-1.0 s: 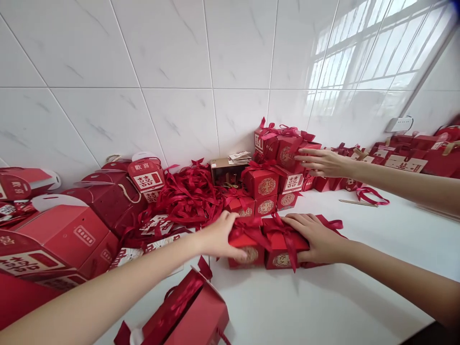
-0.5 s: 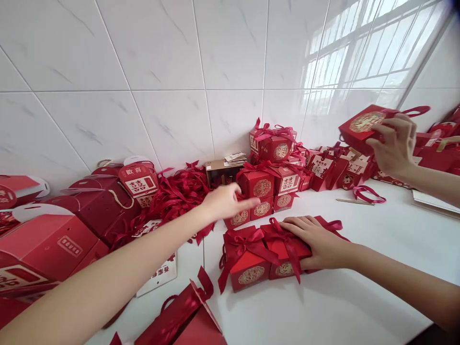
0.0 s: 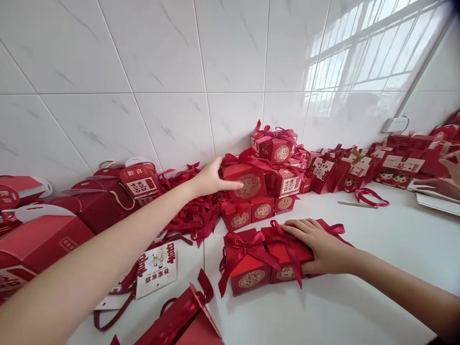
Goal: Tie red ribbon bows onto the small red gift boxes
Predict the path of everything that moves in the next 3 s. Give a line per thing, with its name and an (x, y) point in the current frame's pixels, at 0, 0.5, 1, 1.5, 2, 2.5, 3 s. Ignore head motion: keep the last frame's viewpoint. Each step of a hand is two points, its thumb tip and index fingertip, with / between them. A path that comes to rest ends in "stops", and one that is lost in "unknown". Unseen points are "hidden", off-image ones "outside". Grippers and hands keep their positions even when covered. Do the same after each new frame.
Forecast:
small red gift box with bow: (246, 261) (246, 261) (251, 263) (280, 251) (300, 241) hidden hidden
small red gift box with bow: (285, 255) (286, 256) (288, 254) (309, 244) (333, 231) stops
small red gift box with bow: (327, 239) (320, 242) (324, 241) (338, 238) (363, 228) stops
small red gift box with bow: (245, 180) (198, 267) (210, 269) (241, 264) (261, 254) stops
small red gift box with bow: (236, 215) (236, 215) (236, 215) (236, 215) (236, 215) (236, 217) (200, 240)
small red gift box with bow: (262, 209) (262, 209) (262, 209) (262, 209) (262, 209) (261, 204) (232, 220)
left hand: (249, 184)/(239, 164) (193, 292)/(198, 231) (189, 296)/(204, 232) (222, 283)/(230, 227) (249, 248)/(243, 218) (263, 211)/(247, 192) (231, 230)/(221, 208)
right hand: (297, 271)/(276, 228) (297, 268)/(277, 228) (301, 266)/(279, 226) (322, 247)/(296, 216) (360, 265)/(323, 215) (287, 282)/(258, 230) (266, 271)/(249, 228)

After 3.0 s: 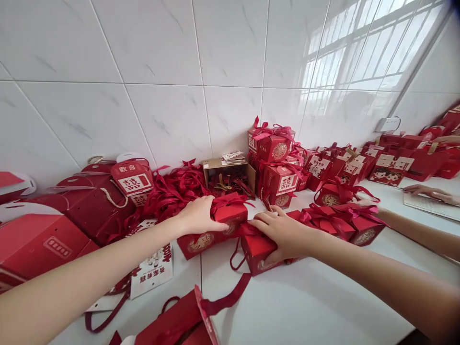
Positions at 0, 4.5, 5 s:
small red gift box with bow: (197, 237) (282, 223) (282, 223)
red gift box with rope handle and ribbon: (178, 324) outside (179, 278)
right hand: (264, 267)/(247, 225) outside/(178, 308) (191, 294)/(201, 256)

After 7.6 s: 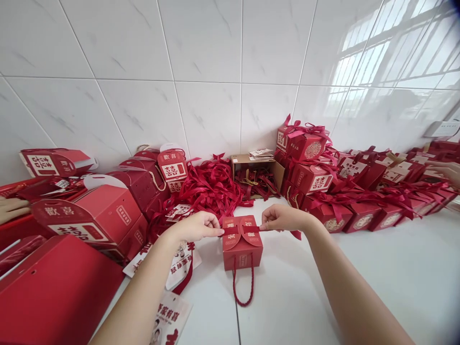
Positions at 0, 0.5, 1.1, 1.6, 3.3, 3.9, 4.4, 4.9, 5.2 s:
red gift box with rope handle and ribbon: (241, 242) (241, 242) (243, 243) (245, 242) (239, 255) stops
white illustrated wedding card: (182, 265) (182, 265) (182, 265) (182, 265) (177, 268) (147, 221) (48, 188) (82, 186) (124, 196)
white illustrated wedding card: (138, 263) (138, 263) (138, 263) (138, 263) (138, 263) (138, 263) (146, 272) (140, 204) (104, 208)
left hand: (229, 232)/(217, 231) (228, 237)/(212, 236) (213, 230)/(200, 232) (212, 234)/(202, 236) unknown
right hand: (260, 229)/(272, 229) (261, 229)/(272, 230) (263, 230)/(273, 231) (262, 229)/(260, 231) (178, 264)/(178, 252) (165, 204)/(166, 202) (169, 256)/(173, 249) (187, 189)/(199, 194) (179, 189)/(175, 196)

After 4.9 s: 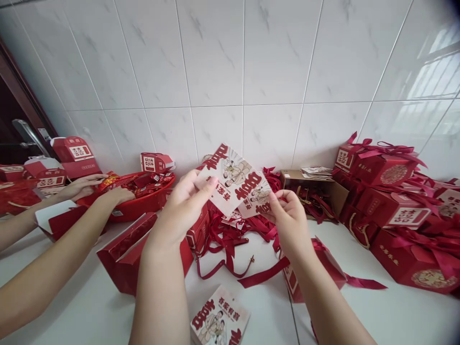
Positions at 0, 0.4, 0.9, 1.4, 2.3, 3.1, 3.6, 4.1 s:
white illustrated wedding card: (228, 178) (237, 189) (216, 177) (229, 184) (169, 172) (226, 165) (262, 174) (280, 194)
white illustrated wedding card: (257, 197) (245, 193) (221, 173) (232, 183) (190, 168) (228, 166) (254, 177) (275, 195)
white illustrated wedding card: (220, 320) (220, 320) (202, 335) (249, 222) (195, 167) (232, 167) (255, 178) (272, 196)
white illustrated wedding card: (234, 219) (234, 219) (234, 219) (233, 218) (231, 216) (322, 188) (314, 182) (281, 200)
left hand: (218, 178)/(216, 186) (228, 179)/(216, 161) (206, 172)/(193, 164) (222, 179)/(212, 170) (168, 169)/(142, 160) (216, 167)/(212, 156) (245, 173)/(244, 162) (273, 186)/(262, 169)
right hand: (270, 192)/(275, 199) (271, 191)/(262, 197) outside/(200, 320) (256, 220)/(250, 209) (224, 194)/(226, 192) (331, 185)/(325, 184) (338, 180)/(329, 176) (287, 201)/(286, 185)

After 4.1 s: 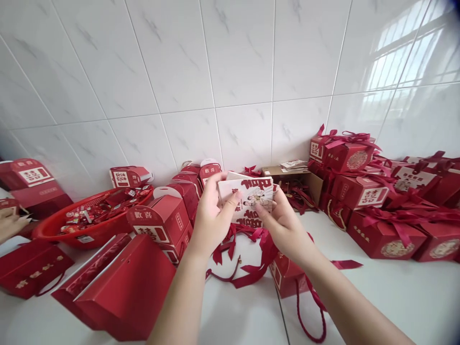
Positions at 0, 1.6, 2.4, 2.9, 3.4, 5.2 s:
white illustrated wedding card: (247, 199) hidden (269, 141) (252, 166) (289, 164) (295, 163)
left hand: (242, 191)/(231, 174) (241, 199)/(201, 147) (216, 172)/(242, 174) (206, 172)/(237, 177) (197, 172)/(196, 171) (234, 303)/(239, 305)

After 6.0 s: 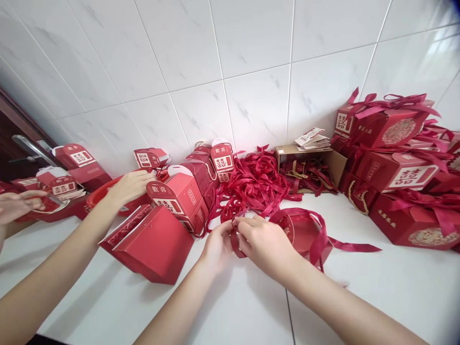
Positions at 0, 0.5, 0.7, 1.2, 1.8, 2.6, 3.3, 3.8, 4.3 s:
dark red cord handle: (234, 230) (206, 220) (205, 219) (213, 219) (214, 224) (213, 216) (203, 212) (229, 224) (232, 224)
loose red satin ribbon: hidden (227, 219) (228, 218) (219, 217) (227, 226) (224, 235) (256, 197) (245, 252) (242, 255)
left hand: (235, 222)/(237, 225) (206, 208)/(215, 209) (211, 208)/(218, 210) (229, 221)/(227, 206) (222, 222)/(217, 231) (220, 215)/(230, 226) (207, 208)/(210, 220) (233, 227)/(233, 231) (235, 233)/(238, 233)
right hand: (246, 233)/(240, 237) (233, 222)/(229, 221) (236, 223)/(234, 225) (212, 212)/(215, 217) (245, 224)/(241, 221) (229, 209)/(231, 211) (273, 169)/(270, 161) (229, 191)/(227, 190) (218, 187)/(221, 183)

